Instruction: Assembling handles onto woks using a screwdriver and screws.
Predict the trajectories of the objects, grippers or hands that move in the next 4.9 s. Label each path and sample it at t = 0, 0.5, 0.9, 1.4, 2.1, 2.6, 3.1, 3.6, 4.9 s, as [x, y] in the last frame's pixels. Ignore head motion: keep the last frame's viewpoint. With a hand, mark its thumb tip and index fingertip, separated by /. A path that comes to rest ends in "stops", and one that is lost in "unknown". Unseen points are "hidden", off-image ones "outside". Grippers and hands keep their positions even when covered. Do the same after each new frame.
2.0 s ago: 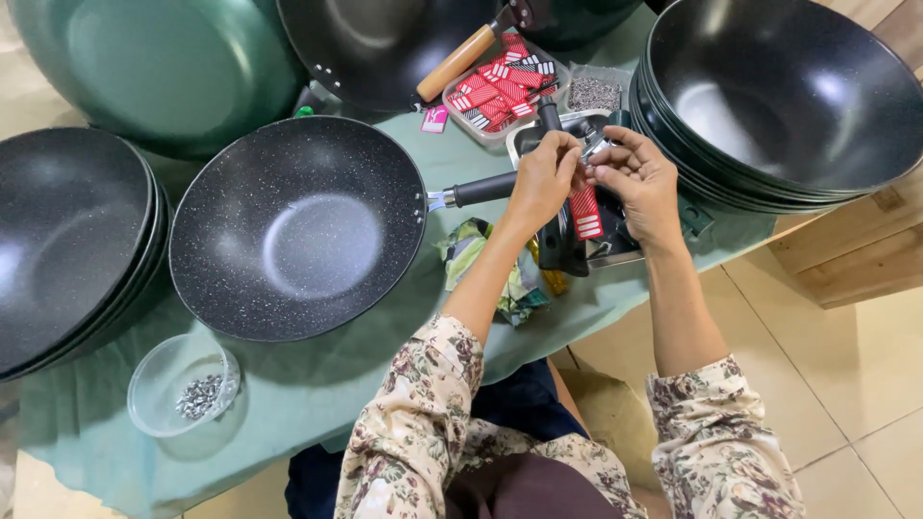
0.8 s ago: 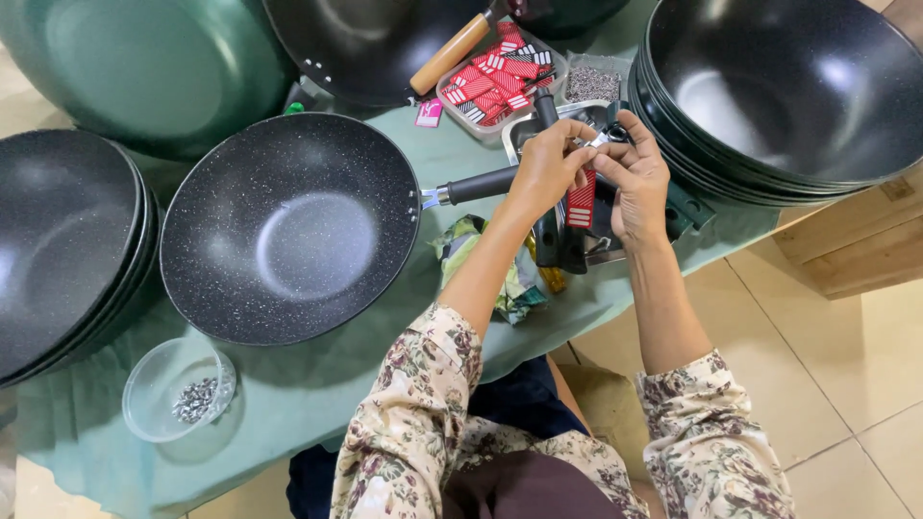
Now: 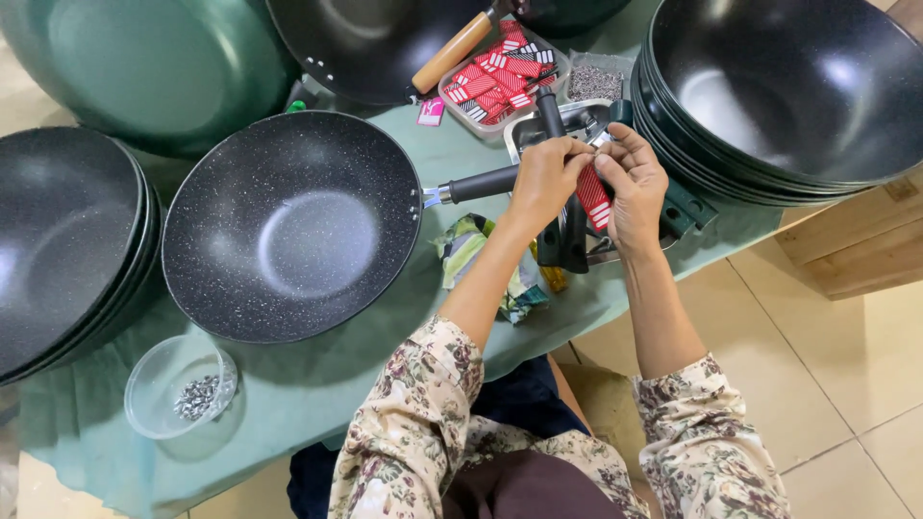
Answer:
red patterned strap with white stripes: [593, 198] [565, 198] [575, 195] [574, 197] [573, 194] [575, 192] [576, 196] [575, 199] hidden
green and grey patterned cloth: [485, 265] [485, 265] [485, 265] [485, 265] [485, 265] [485, 265] [485, 265] [485, 265] [525, 131]
left hand: [587, 152]/[594, 148] [580, 149]/[580, 145] [579, 154]/[579, 148] [579, 152]/[577, 154] [578, 160]/[578, 162] [579, 160]/[577, 164] [580, 159]/[575, 158] [575, 156]/[571, 153] [444, 255]/[439, 211]
right hand: [594, 157]/[612, 126] [587, 161]/[608, 124] [587, 161]/[603, 125] [587, 155]/[589, 147] [587, 153]/[591, 149] [585, 156]/[592, 152] [584, 153]/[588, 153] [590, 154]/[591, 153] [522, 159]/[527, 124]

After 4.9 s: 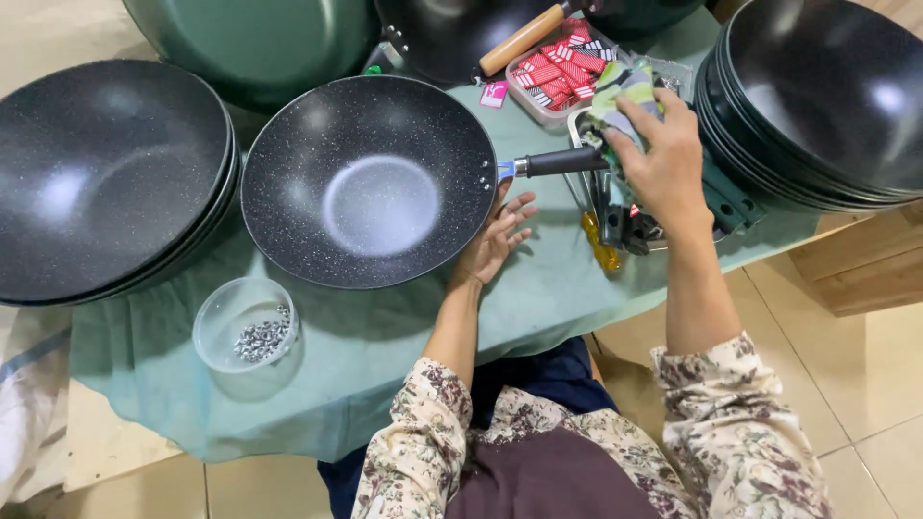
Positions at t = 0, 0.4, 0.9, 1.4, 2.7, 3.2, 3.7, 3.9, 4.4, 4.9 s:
green and grey patterned cloth: [623, 104] [505, 136] [552, 126] [617, 144] [553, 149] [514, 151] [610, 132] [550, 144] [578, 153] [546, 162]
right hand: [612, 133]/[621, 99] [473, 181]/[477, 160] [536, 157]/[538, 136] [618, 173]/[606, 132] [565, 183]/[542, 149] [514, 189]/[499, 177] [622, 168]/[598, 145] [557, 180]/[531, 160] [569, 171]/[562, 136] [542, 181]/[530, 146]

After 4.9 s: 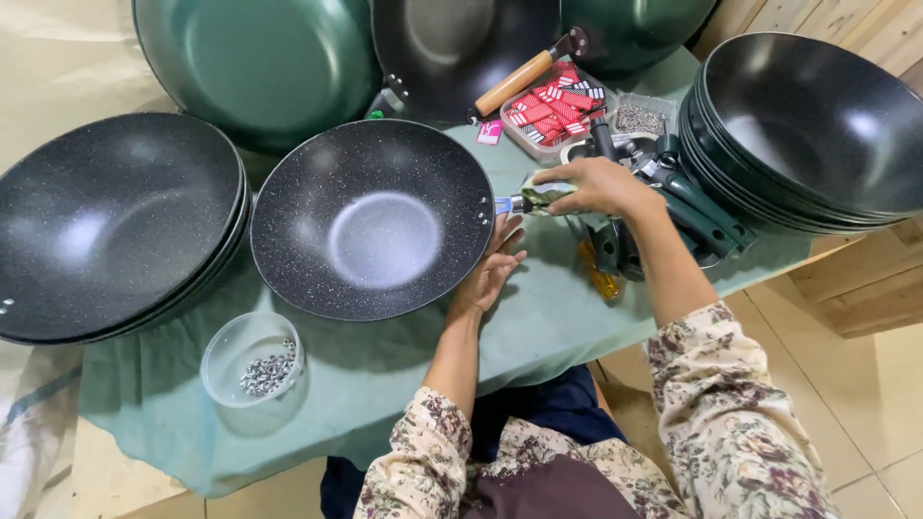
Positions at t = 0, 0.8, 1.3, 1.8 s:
green and grey patterned cloth: [548, 195] [585, 174] [524, 189] [564, 178]
left hand: [512, 262]/[506, 212] [512, 259]/[505, 210] [509, 263]/[502, 212] [514, 247]/[533, 226]
right hand: [545, 212]/[532, 180] [595, 201]/[577, 174] [542, 214]/[517, 196] [570, 206]/[552, 179]

